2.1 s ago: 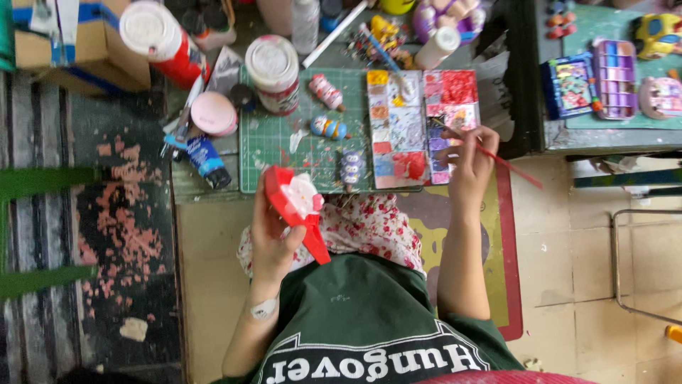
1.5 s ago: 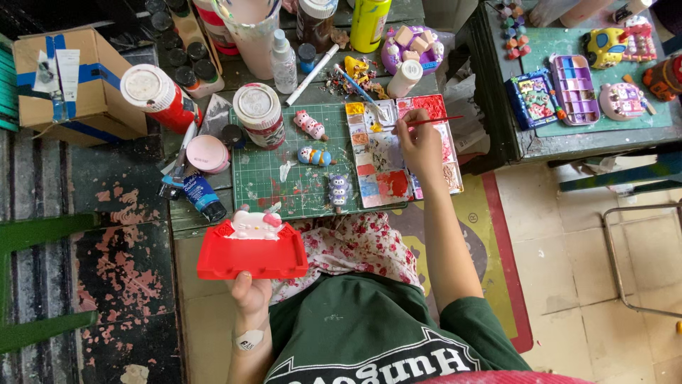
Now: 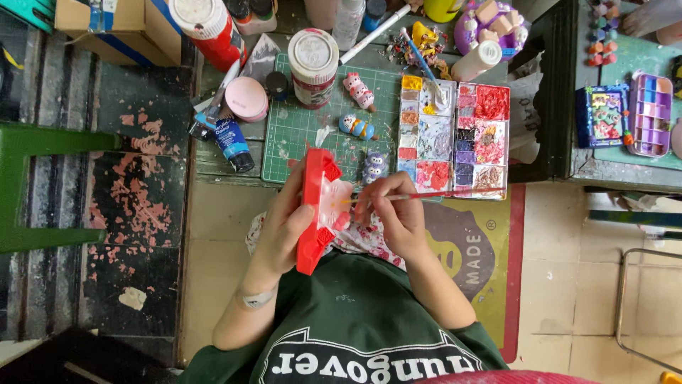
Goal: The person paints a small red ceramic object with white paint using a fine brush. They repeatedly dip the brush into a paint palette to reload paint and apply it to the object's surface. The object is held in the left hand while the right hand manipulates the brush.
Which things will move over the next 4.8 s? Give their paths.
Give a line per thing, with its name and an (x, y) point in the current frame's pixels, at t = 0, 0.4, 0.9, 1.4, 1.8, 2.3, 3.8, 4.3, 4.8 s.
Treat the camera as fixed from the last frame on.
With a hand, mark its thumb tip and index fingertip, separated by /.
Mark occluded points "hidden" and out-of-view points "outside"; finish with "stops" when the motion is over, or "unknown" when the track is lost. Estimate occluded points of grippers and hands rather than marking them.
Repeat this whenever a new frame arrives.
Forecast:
red ceramic tray with white cat figure: (319, 209) (336, 200) (343, 197) (347, 198) (348, 199) (348, 198) (348, 197) (341, 197) (316, 205)
fine red paintbrush: (428, 195) (432, 157) (436, 162) (438, 165) (441, 166) (440, 165) (440, 167) (446, 176) (478, 194)
left hand: (311, 208)/(321, 156) (342, 196)/(334, 144) (350, 193)/(346, 146) (356, 195)/(345, 142) (358, 195)/(344, 142) (357, 195)/(344, 142) (356, 194)/(344, 141) (352, 193)/(342, 141) (320, 220)/(299, 142)
right hand: (378, 198)/(380, 196) (375, 180)/(378, 181) (377, 185)/(379, 184) (379, 186)/(380, 183) (378, 186)/(381, 184) (377, 185)/(379, 183) (379, 184)/(382, 183) (414, 174)/(412, 176) (458, 185)/(455, 184)

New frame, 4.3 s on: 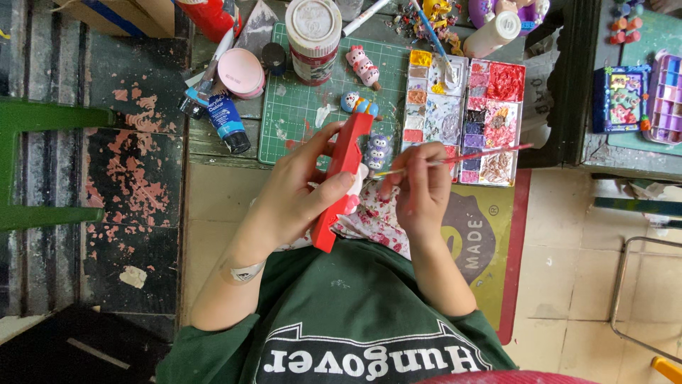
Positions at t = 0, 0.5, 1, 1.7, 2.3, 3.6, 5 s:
red ceramic tray with white cat figure: (342, 181) (316, 189) (324, 204) (341, 225) (353, 245) (355, 245) (301, 186)
fine red paintbrush: (452, 160) (484, 180) (435, 205) (437, 218) (440, 229) (440, 227) (527, 194)
left hand: (353, 177)/(344, 121) (319, 205)/(299, 121) (335, 236)/(299, 136) (377, 264)/(297, 194) (400, 271)/(317, 222) (401, 269)/(316, 225) (258, 198)/(304, 157)
right hand: (419, 158)/(416, 159) (464, 170)/(461, 168) (391, 199)/(402, 195) (405, 207)/(412, 207) (395, 219)/(409, 217) (393, 216)/(407, 214) (504, 170)/(511, 172)

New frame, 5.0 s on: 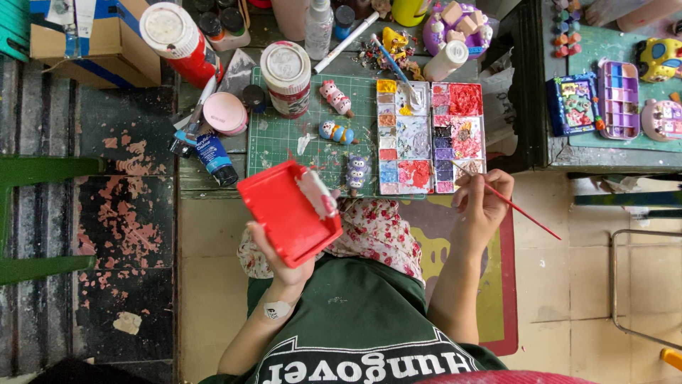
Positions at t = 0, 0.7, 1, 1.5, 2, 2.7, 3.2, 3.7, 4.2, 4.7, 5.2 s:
red ceramic tray with white cat figure: (290, 211) (267, 211) (264, 212) (234, 210) (253, 207) (264, 209) (271, 205) (280, 209) stops
fine red paintbrush: (503, 198) (447, 86) (450, 87) (444, 169) (451, 173) (442, 174) (444, 164) (433, 130) (424, 119) (438, 137) (440, 137)
left hand: (249, 227)/(290, 184) (236, 233)/(258, 195) (232, 233)/(255, 195) (208, 233)/(228, 184) (235, 227)/(255, 182) (247, 227)/(258, 186) (240, 214)/(264, 183) (247, 224)/(277, 193) (254, 213)/(279, 190) (256, 214)/(288, 186) (258, 220)/(278, 194)
right hand: (479, 178)/(485, 179) (413, 77)/(421, 77) (413, 77)/(423, 78) (422, 148)/(431, 145) (434, 152)/(443, 151) (434, 158)/(433, 149) (437, 156)/(439, 153) (424, 124)/(429, 124) (417, 115)/(419, 111) (432, 134)/(435, 132) (433, 134)/(432, 131)

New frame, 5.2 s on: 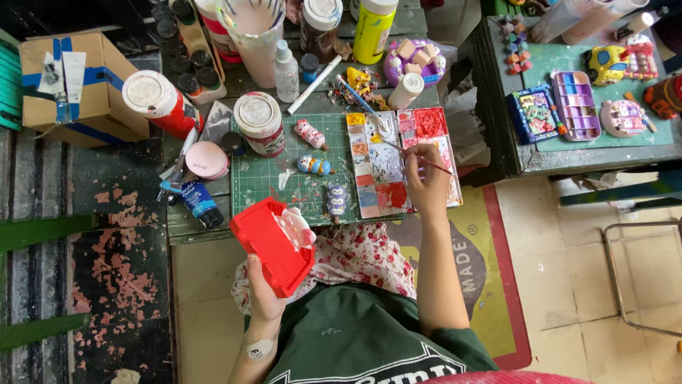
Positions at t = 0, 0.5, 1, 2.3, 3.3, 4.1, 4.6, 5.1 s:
red ceramic tray with white cat figure: (274, 245) (293, 251) (298, 259) (308, 260) (307, 262) (306, 262) (296, 252) (281, 239)
fine red paintbrush: (417, 157) (391, 210) (372, 240) (368, 201) (371, 208) (375, 206) (440, 190) (428, 206)
left hand: (250, 257)/(268, 229) (291, 267)/(268, 220) (301, 272)/(259, 228) (305, 253)/(291, 212) (305, 257)/(291, 213) (304, 256)/(289, 213) (295, 258)/(268, 208) (284, 249)/(246, 214)
right hand: (409, 155)/(409, 153) (393, 208)/(389, 205) (362, 235)/(362, 232) (334, 230)/(334, 233) (336, 234)/(334, 238) (343, 229)/(339, 231) (422, 187)/(416, 189) (409, 192)/(402, 188)

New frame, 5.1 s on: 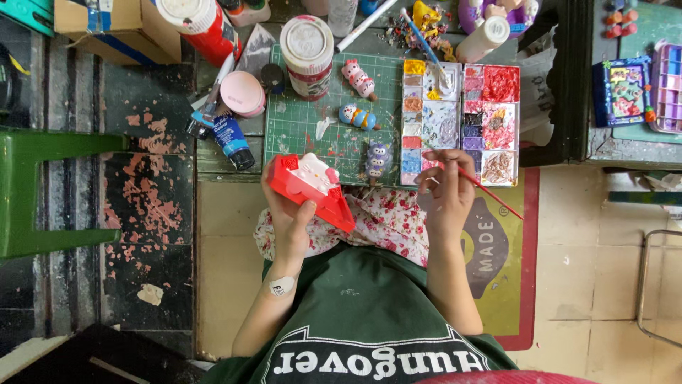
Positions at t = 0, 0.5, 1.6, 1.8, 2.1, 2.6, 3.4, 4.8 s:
red ceramic tray with white cat figure: (309, 192) (308, 183) (313, 192) (307, 191) (300, 193) (302, 194) (299, 201) (313, 201)
fine red paintbrush: (471, 181) (463, 173) (470, 174) (468, 172) (461, 171) (461, 170) (457, 169) (444, 167)
left hand: (312, 203)/(275, 159) (326, 202)/(263, 166) (329, 215)/(264, 172) (313, 216)/(261, 166) (301, 217)/(257, 165) (308, 221)/(262, 155) (292, 220)/(272, 155) (306, 234)/(273, 163)
right hand: (453, 162)/(445, 157) (444, 161)/(439, 160) (444, 160)/(444, 156) (442, 160)/(444, 158) (449, 159)/(439, 158) (451, 159)/(444, 157) (445, 158)/(440, 158) (438, 160)/(431, 160)

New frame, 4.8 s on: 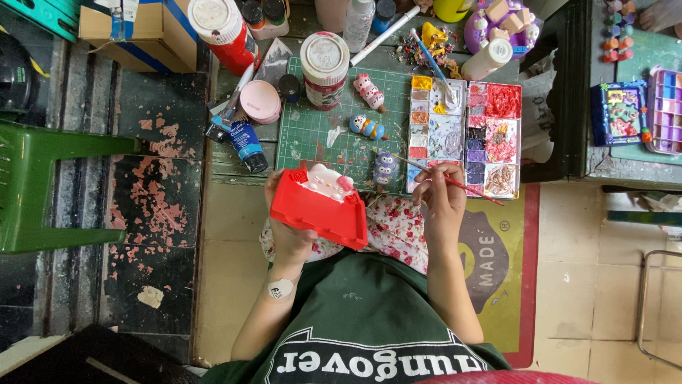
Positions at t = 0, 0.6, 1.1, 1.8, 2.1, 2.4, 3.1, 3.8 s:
red ceramic tray with white cat figure: (320, 207) (326, 203) (316, 183) (305, 201) (302, 200) (296, 207) (302, 196) (296, 203)
fine red paintbrush: (448, 179) (448, 178) (460, 151) (484, 159) (478, 160) (474, 158) (449, 169) (442, 168)
left hand: (313, 238)/(283, 169) (347, 241)/(282, 181) (289, 190)/(302, 155) (278, 212)/(317, 176) (275, 212)/(319, 179) (267, 215)/(302, 184) (274, 204)/(319, 171) (265, 210)/(301, 180)
right hand: (442, 172)/(435, 172) (446, 172)/(441, 174) (474, 151)/(462, 149) (493, 153)/(489, 156) (480, 156)/(478, 157) (472, 153)/(470, 152) (444, 170)/(446, 162) (439, 175)/(445, 162)

